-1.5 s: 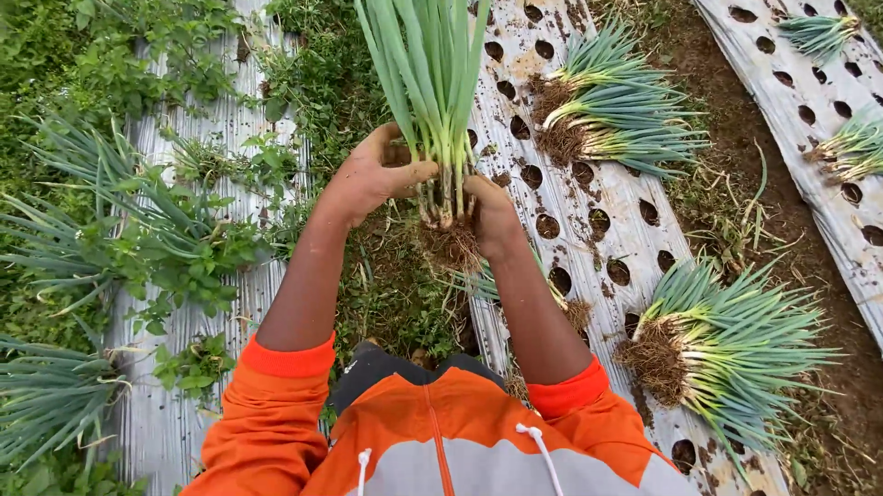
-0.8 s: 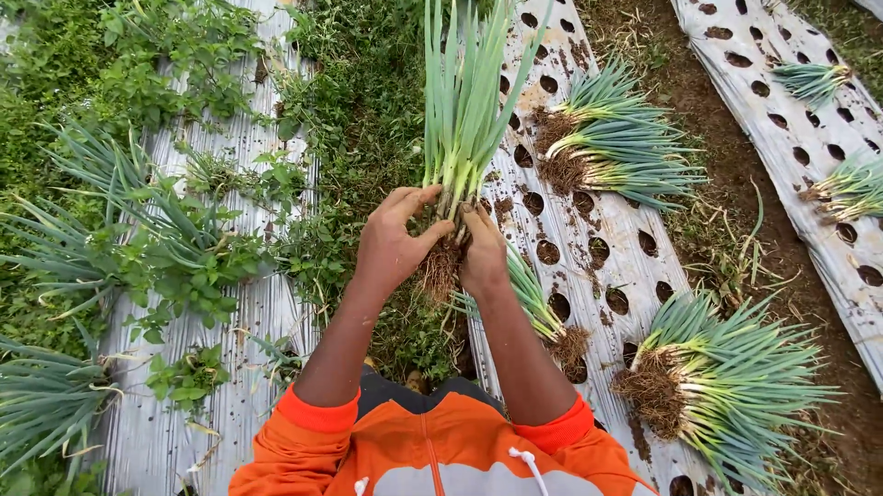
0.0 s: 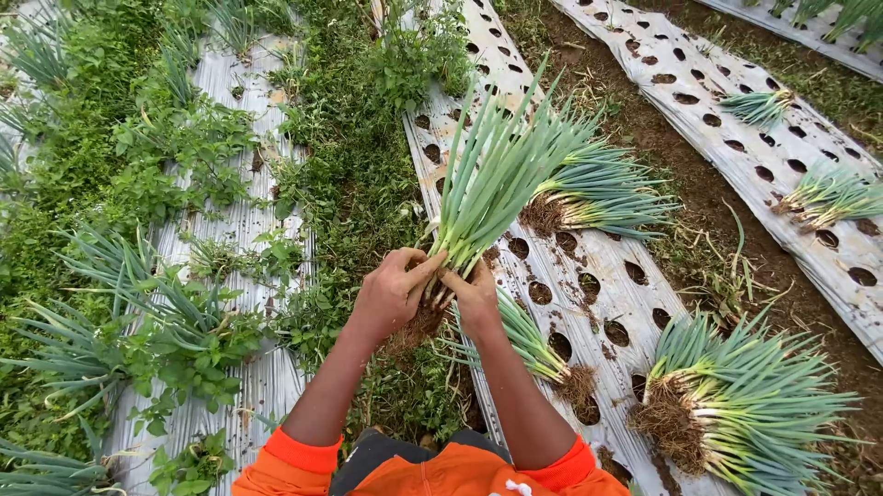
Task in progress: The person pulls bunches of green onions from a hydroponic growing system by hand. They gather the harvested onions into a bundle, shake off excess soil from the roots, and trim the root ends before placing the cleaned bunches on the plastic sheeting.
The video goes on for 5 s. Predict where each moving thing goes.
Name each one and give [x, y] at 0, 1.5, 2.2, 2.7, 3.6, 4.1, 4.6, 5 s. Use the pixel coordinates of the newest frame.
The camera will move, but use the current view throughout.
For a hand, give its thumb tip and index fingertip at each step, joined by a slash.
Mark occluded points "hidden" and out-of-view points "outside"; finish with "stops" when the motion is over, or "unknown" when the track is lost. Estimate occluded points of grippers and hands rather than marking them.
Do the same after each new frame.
bunch of green onions: [476, 218] [449, 240] [447, 214] [446, 218] [407, 214] [390, 228] [361, 240] [394, 235]
left hand: [430, 274]/[441, 262] [426, 291]/[424, 290] [392, 263]/[388, 243] [382, 249]/[382, 256] [427, 287]/[395, 262] [408, 277]/[394, 269] [387, 273]/[380, 268] [386, 284]/[372, 263]
right hand: [442, 271]/[451, 255] [446, 292]/[457, 275] [448, 261]/[452, 255] [448, 260]/[449, 254] [432, 276]/[436, 261] [424, 285]/[429, 279] [413, 289]/[426, 266] [426, 277]/[424, 276]

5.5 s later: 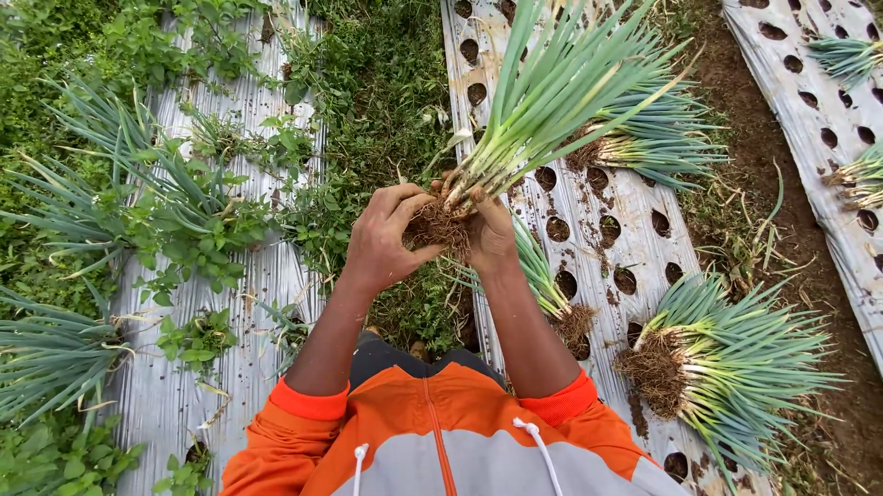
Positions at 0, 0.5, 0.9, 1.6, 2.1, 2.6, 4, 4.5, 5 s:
bunch of green onions: [517, 135] [537, 154] [534, 152] [550, 151] [505, 131] [518, 173] [549, 193] [541, 190] [535, 191]
left hand: [445, 247]/[433, 199] [435, 227]/[433, 212] [444, 229]/[422, 177] [359, 212]/[335, 191] [429, 234]/[401, 187] [410, 211]/[404, 193] [354, 225]/[339, 216] [416, 249]/[381, 187] [422, 231]/[410, 201]
right hand: [469, 190]/[457, 175] [479, 191]/[475, 189] [480, 179]/[477, 184] [501, 165]/[494, 172] [461, 171]/[462, 174] [450, 184]/[449, 198] [477, 192]/[493, 212] [467, 185]/[484, 205] [457, 195]/[477, 213]

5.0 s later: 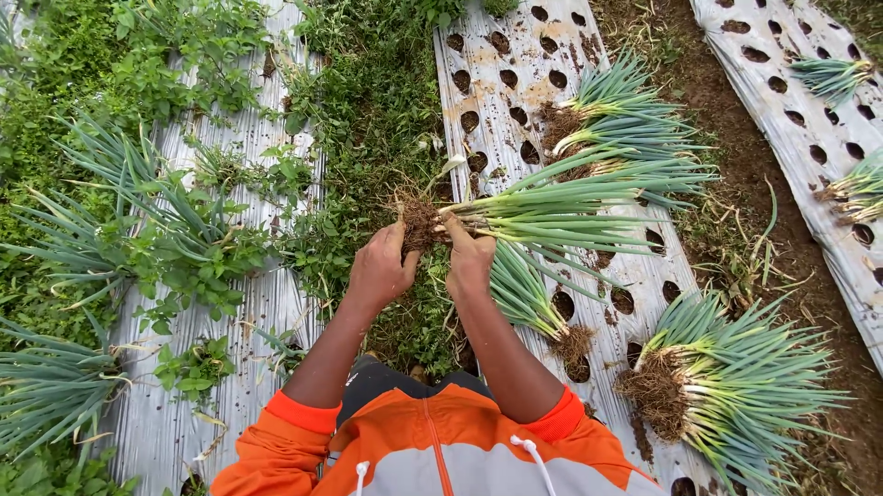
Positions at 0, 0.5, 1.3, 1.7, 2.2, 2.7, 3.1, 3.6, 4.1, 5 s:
bunch of green onions: [524, 214] [498, 192] [511, 208] [519, 211] [551, 219] [505, 177] [466, 167] [479, 196] [508, 204] [420, 180]
left hand: [415, 254]/[403, 226] [412, 268]/[410, 257] [407, 256]/[408, 248] [395, 264]/[387, 252] [352, 258]/[351, 250] [446, 277]/[421, 226] [434, 261]/[416, 253] [449, 291]/[433, 281] [461, 299]/[429, 279] [428, 268]/[401, 242]
right hand: [448, 219]/[468, 236] [442, 210]/[455, 219] [455, 215]/[454, 226] [465, 222]/[462, 227] [507, 218]/[505, 224] [443, 215]/[461, 227] [428, 222]/[447, 212] [420, 258]/[447, 242] [447, 247]/[455, 252] [430, 270]/[437, 243]

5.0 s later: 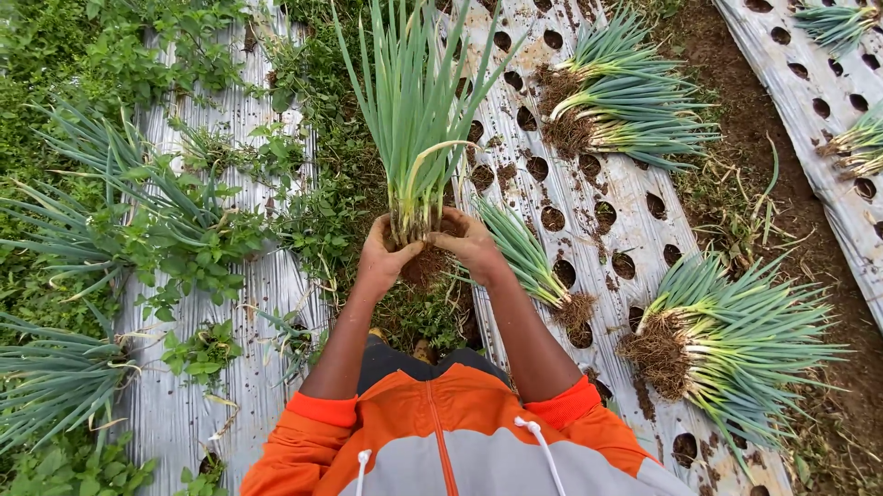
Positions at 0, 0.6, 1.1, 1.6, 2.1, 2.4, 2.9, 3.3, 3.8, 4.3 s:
bunch of green onions: [415, 149] [410, 152] [407, 158] [415, 164] [390, 176] [394, 184] [381, 177] [340, 194] [360, 185] [356, 190]
left hand: [428, 239]/[399, 215] [419, 240]/[388, 215] [409, 243]/[397, 219] [416, 246]/[402, 223] [417, 242]/[393, 223] [411, 246]/[374, 222] [375, 224]/[396, 225] [368, 224]/[385, 228] [375, 209]/[381, 219] [384, 224]/[379, 223]
right hand: [431, 241]/[436, 213] [431, 240]/[437, 219] [421, 249]/[423, 221] [421, 255]/[423, 224] [424, 254]/[428, 219] [425, 218]/[427, 192] [385, 227]/[384, 225] [393, 260]/[392, 259] [407, 236]/[417, 237] [395, 241]/[403, 241]

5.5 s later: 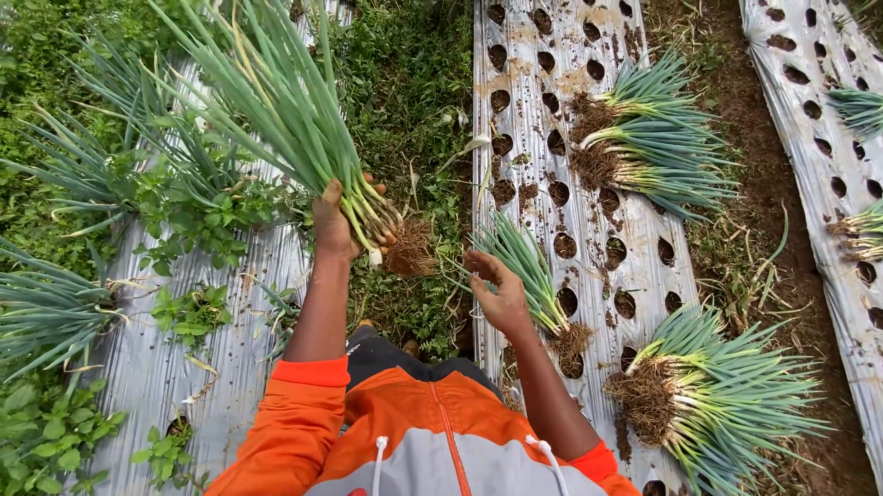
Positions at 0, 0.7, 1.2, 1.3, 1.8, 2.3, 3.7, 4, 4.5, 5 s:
bunch of green onions: [306, 138] [386, 183] [388, 196] [394, 205] [372, 213] [384, 225] [441, 237] [448, 240] [398, 231] [388, 217]
left hand: [339, 180]/[357, 172] [390, 254]/[376, 213] [381, 269]/[370, 228] [379, 274]/[368, 235] [358, 275]/[337, 240] [362, 269]/[347, 230] [417, 278]/[399, 242] [421, 287]/[406, 250] [368, 285]/[349, 247] [353, 263]/[338, 220]
right hand: [473, 280]/[470, 250] [495, 160]/[489, 156] [448, 154]/[458, 161] [457, 159]/[470, 167] [534, 149]/[530, 146] [451, 196]/[449, 189] [516, 173]/[516, 176] [512, 174]/[514, 176] [588, 164]/[582, 157] [482, 179]/[477, 163]

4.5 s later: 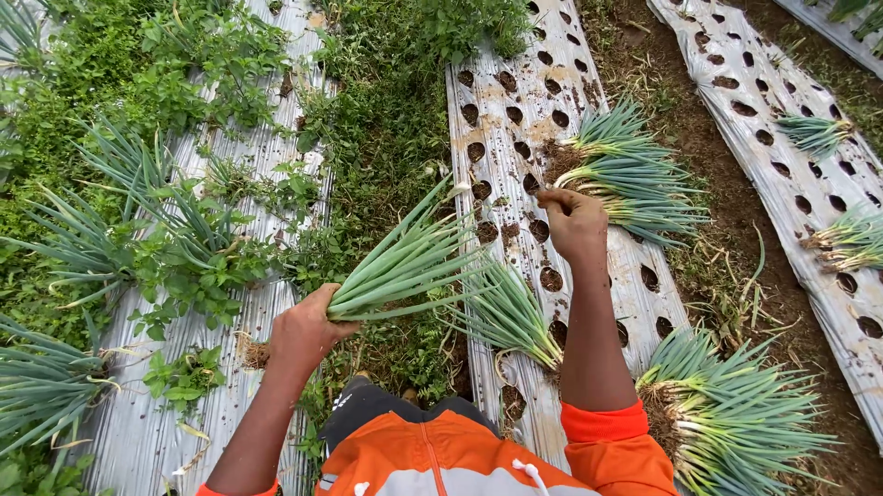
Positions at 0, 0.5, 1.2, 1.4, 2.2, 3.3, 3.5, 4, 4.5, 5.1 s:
bunch of green onions: [384, 273] [373, 260] [360, 275] [343, 265] [365, 261] [375, 267] [372, 259] [340, 261] [343, 258] [349, 250]
left hand: [358, 327]/[338, 292] [342, 306]/[326, 267] [331, 321]/[330, 289] [320, 323]/[318, 291] [342, 316]/[337, 279] [346, 317]/[348, 280] [337, 309]/[335, 274] [328, 303]/[312, 265] [336, 312]/[315, 269] [336, 305]/[319, 267]
right hand: [551, 198]/[545, 192] [450, 217]/[445, 203] [498, 134]/[495, 149] [536, 143]/[527, 135] [425, 246]/[425, 242] [445, 291]/[446, 292] [482, 284]/[480, 288] [510, 230]/[499, 226] [423, 267]/[423, 252] [425, 245]/[430, 240]

